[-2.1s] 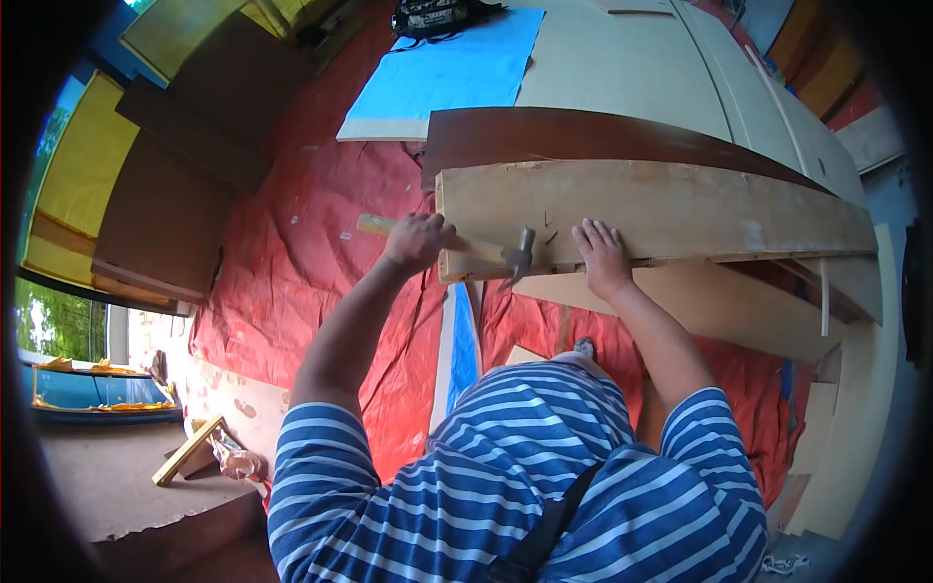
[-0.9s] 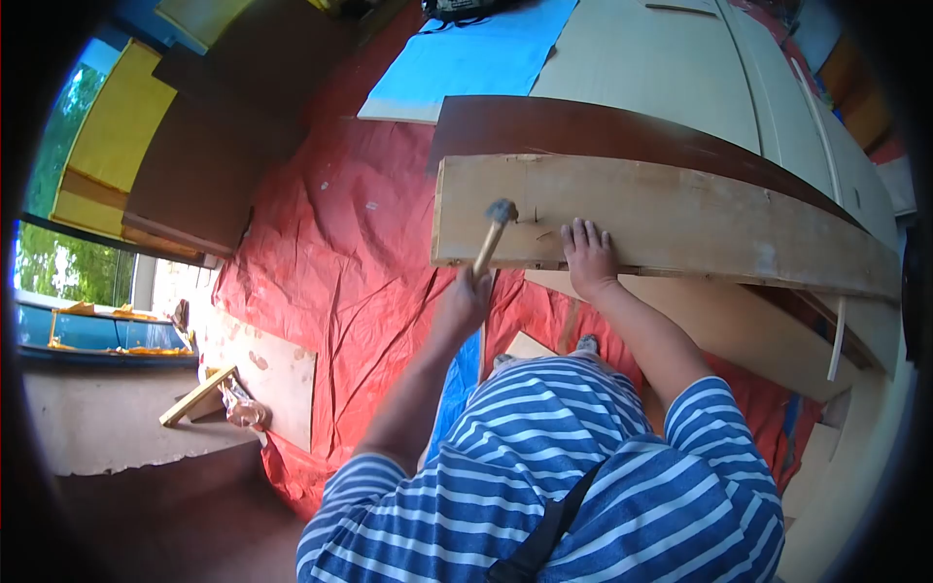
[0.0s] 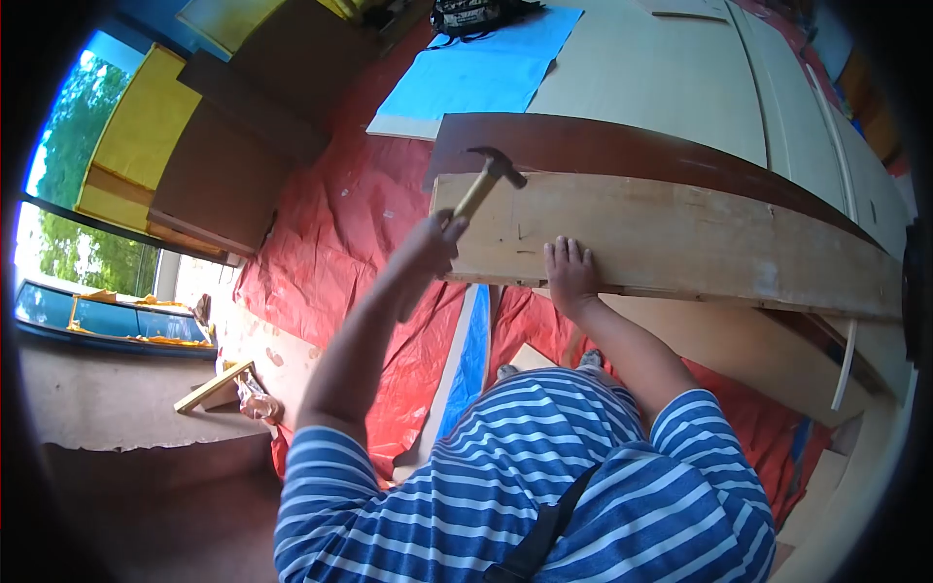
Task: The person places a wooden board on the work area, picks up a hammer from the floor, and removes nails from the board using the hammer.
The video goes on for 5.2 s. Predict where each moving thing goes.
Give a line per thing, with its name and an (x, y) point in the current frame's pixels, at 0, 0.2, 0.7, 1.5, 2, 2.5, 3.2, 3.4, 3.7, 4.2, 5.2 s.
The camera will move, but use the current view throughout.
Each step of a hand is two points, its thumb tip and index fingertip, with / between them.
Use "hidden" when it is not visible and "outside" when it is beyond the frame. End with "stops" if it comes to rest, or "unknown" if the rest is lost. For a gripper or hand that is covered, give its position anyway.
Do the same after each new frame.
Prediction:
claw hammer with wooden handle: (469, 204) (469, 212) (484, 152) (454, 199) (471, 221) (468, 223) (473, 255) (475, 258) (445, 288) (500, 351) (500, 323)
small rusty nail: (525, 252) (525, 252) (525, 252) (525, 252) (525, 252) (525, 252) (525, 252) (525, 252) (534, 231) (558, 259) (556, 268)
left hand: (466, 218)/(459, 225) (463, 220)/(451, 225) (478, 176)/(468, 185) (454, 218)/(449, 219) (462, 247)/(457, 237) (456, 250)/(455, 227) (460, 285)/(457, 259) (462, 284)/(460, 259) (441, 320)/(436, 304) (491, 382)/(491, 359) (480, 343)/(491, 326)
right hand: (552, 267)/(550, 244) (551, 267)/(551, 245) (549, 265)/(548, 246) (550, 268)/(549, 247) (553, 269)/(551, 246) (555, 270)/(552, 246) (561, 274)/(553, 246) (561, 276)/(553, 247) (538, 269)/(539, 237) (561, 255)/(564, 242) (548, 341)/(550, 296)

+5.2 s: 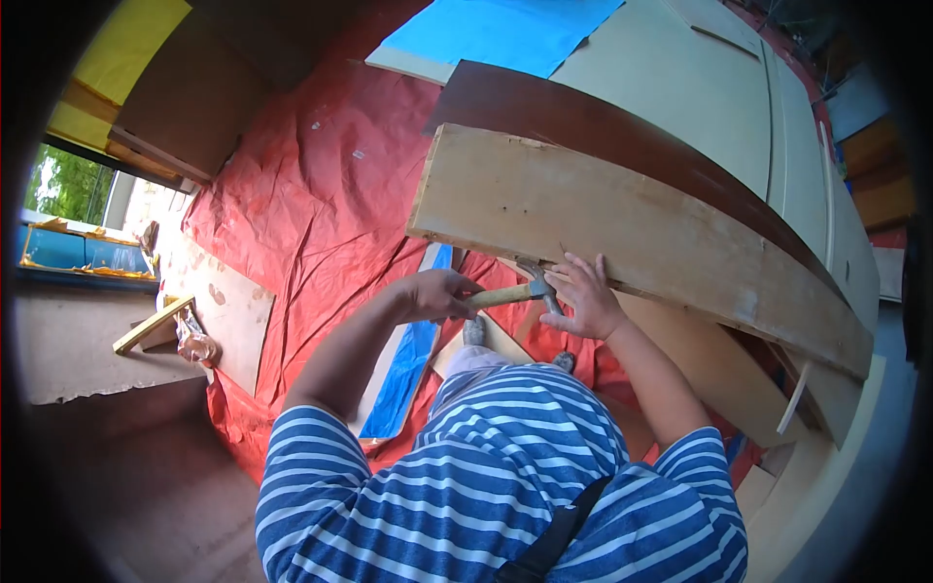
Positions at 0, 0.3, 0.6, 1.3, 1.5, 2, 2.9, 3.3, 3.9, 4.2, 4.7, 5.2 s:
claw hammer with wooden handle: (496, 297) (496, 298) (494, 299) (492, 298) (486, 293) (501, 312) (497, 315) (520, 314) (523, 312) (519, 313) (526, 315) (512, 317)
left hand: (473, 317)/(483, 298) (473, 319)/(484, 297) (474, 319)/(483, 298) (474, 316)/(484, 298) (467, 312)/(477, 298) (499, 335)/(498, 312) (512, 315)/(507, 309) (523, 294)/(522, 300) (526, 294)/(524, 299) (526, 297)/(522, 304) (543, 301)/(534, 312) (533, 310)/(517, 313)
right hand: (544, 325)/(550, 277) (543, 329)/(549, 282) (544, 325)/(548, 282) (544, 322)/(550, 281) (536, 313)/(541, 270) (547, 288)/(535, 259) (591, 277)/(614, 213) unknown

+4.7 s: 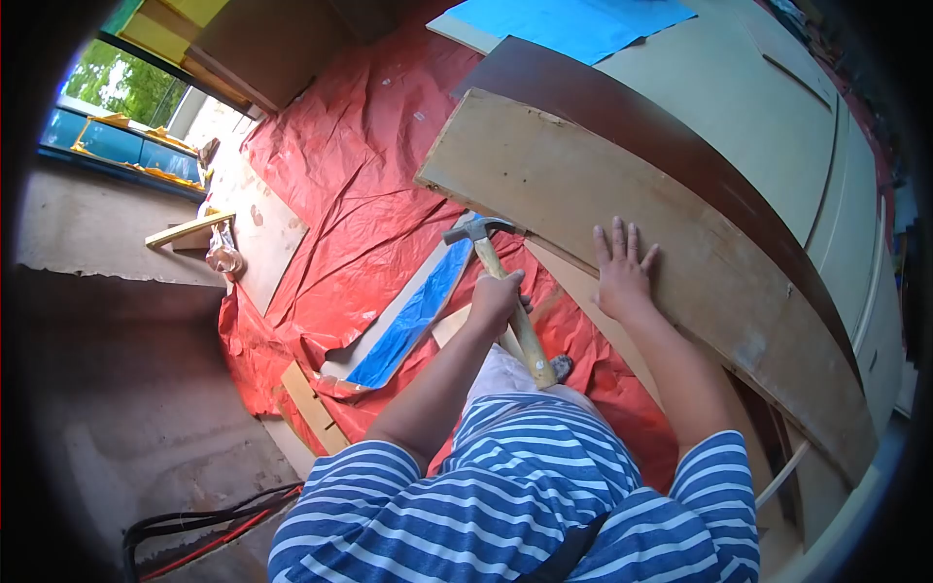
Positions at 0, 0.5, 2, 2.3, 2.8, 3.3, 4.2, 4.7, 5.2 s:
claw hammer with wooden handle: (500, 280) (481, 275) (479, 261) (496, 220) (480, 222) (465, 246) (361, 226) (456, 257) (551, 323)
left hand: (520, 270)/(510, 280) (503, 273)/(489, 274) (487, 279)/(473, 267) (471, 245)/(466, 235) (479, 227)/(480, 202) (475, 242)/(476, 258) (365, 235)/(373, 241) (453, 271)/(465, 276) (569, 320)/(561, 325)
right hand: (601, 283)/(605, 227) (607, 266)/(600, 221) (608, 264)/(600, 223) (610, 263)/(603, 223) (610, 265)/(603, 220) (609, 269)/(600, 221) (596, 271)/(600, 221) (539, 247)/(529, 248) (659, 321)/(688, 276)

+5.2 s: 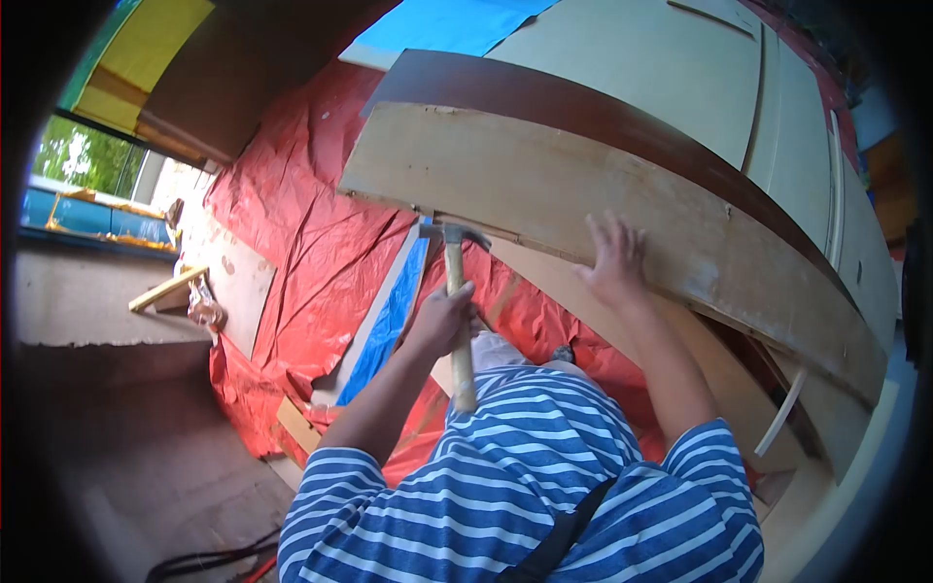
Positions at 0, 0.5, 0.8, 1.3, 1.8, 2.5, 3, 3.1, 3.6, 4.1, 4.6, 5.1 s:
claw hammer with wooden handle: (456, 289) (512, 297) (503, 292) (454, 308) (478, 334) (469, 274) (473, 281) (473, 283) (474, 292) (524, 322) (516, 356) (568, 379)
left hand: (471, 281)/(469, 289) (526, 281)/(522, 288) (521, 291)/(513, 296) (467, 301)/(467, 310) (468, 343)/(508, 355) (431, 295)/(434, 276) (432, 306)/(437, 280) (435, 308)/(439, 283) (447, 330)/(443, 302) (532, 370)/(523, 337) (486, 419)/(492, 366) (517, 417)/(544, 384)
right hand: (579, 269)/(596, 217) (609, 280)/(618, 214) (615, 276)/(617, 215) (606, 279)/(617, 215) (525, 312)/(530, 262) (529, 282)/(552, 259) (529, 285)/(549, 259) (530, 283)/(549, 257) (531, 260)/(532, 238) (546, 252)/(536, 226) (570, 279)/(562, 279) (624, 341)/(625, 346)

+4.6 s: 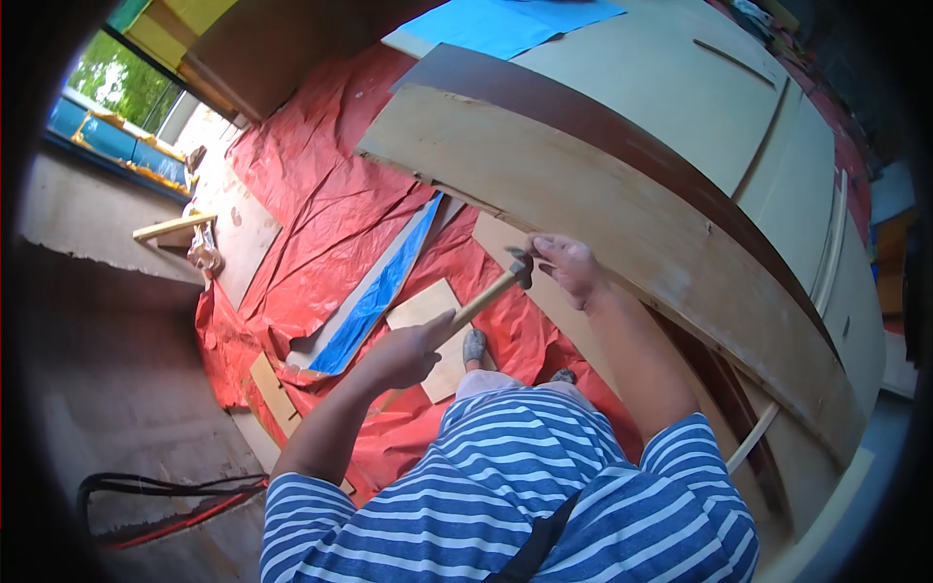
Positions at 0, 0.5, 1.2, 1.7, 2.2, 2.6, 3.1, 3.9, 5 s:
claw hammer with wooden handle: (475, 306) (523, 344) (536, 299) (533, 296) (570, 323) (555, 305) (540, 291) (556, 320) (643, 366)
left hand: (437, 361)/(452, 311) (467, 371)/(499, 344) (499, 316)/(515, 297) (499, 318)/(508, 299) (568, 370)/(564, 324) (527, 335)/(522, 306) (509, 318)/(512, 286) (554, 364)/(540, 328) (601, 398)/(605, 375)
right hand: (536, 245)/(530, 246) (583, 321)/(584, 327) (598, 300)/(615, 276) (599, 282)/(602, 262) (615, 272)/(615, 247) (615, 292)/(615, 278) (594, 287)/(603, 272) (598, 274)/(594, 248) (727, 326)/(723, 330)

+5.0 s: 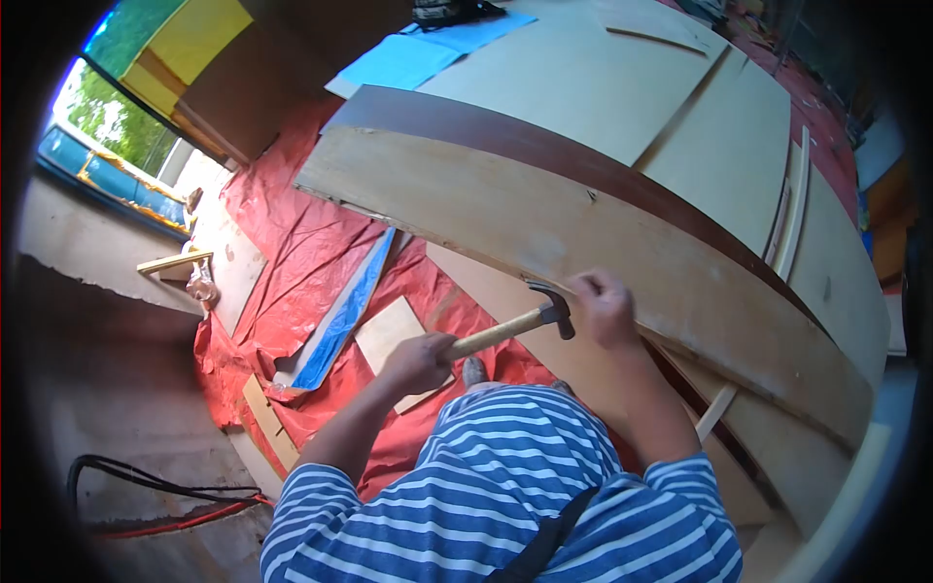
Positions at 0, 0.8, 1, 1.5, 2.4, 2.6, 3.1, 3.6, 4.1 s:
claw hammer with wooden handle: (496, 335) (528, 214) (531, 211) (518, 242) (504, 243) (527, 236) (549, 231) (563, 237) (563, 235)
left hand: (448, 364)/(453, 343) (523, 249)/(512, 239) (530, 248)/(520, 244) (525, 279)/(516, 276) (513, 273)/(505, 263) (538, 273)/(526, 260) (559, 264)/(544, 256) (563, 267)/(552, 254) (564, 268)/(554, 253)
right hand: (576, 281)/(577, 287) (614, 247)/(650, 223) (612, 239)/(653, 211) (622, 255)/(656, 207) (623, 218)/(654, 224) (623, 217)/(654, 225) stops

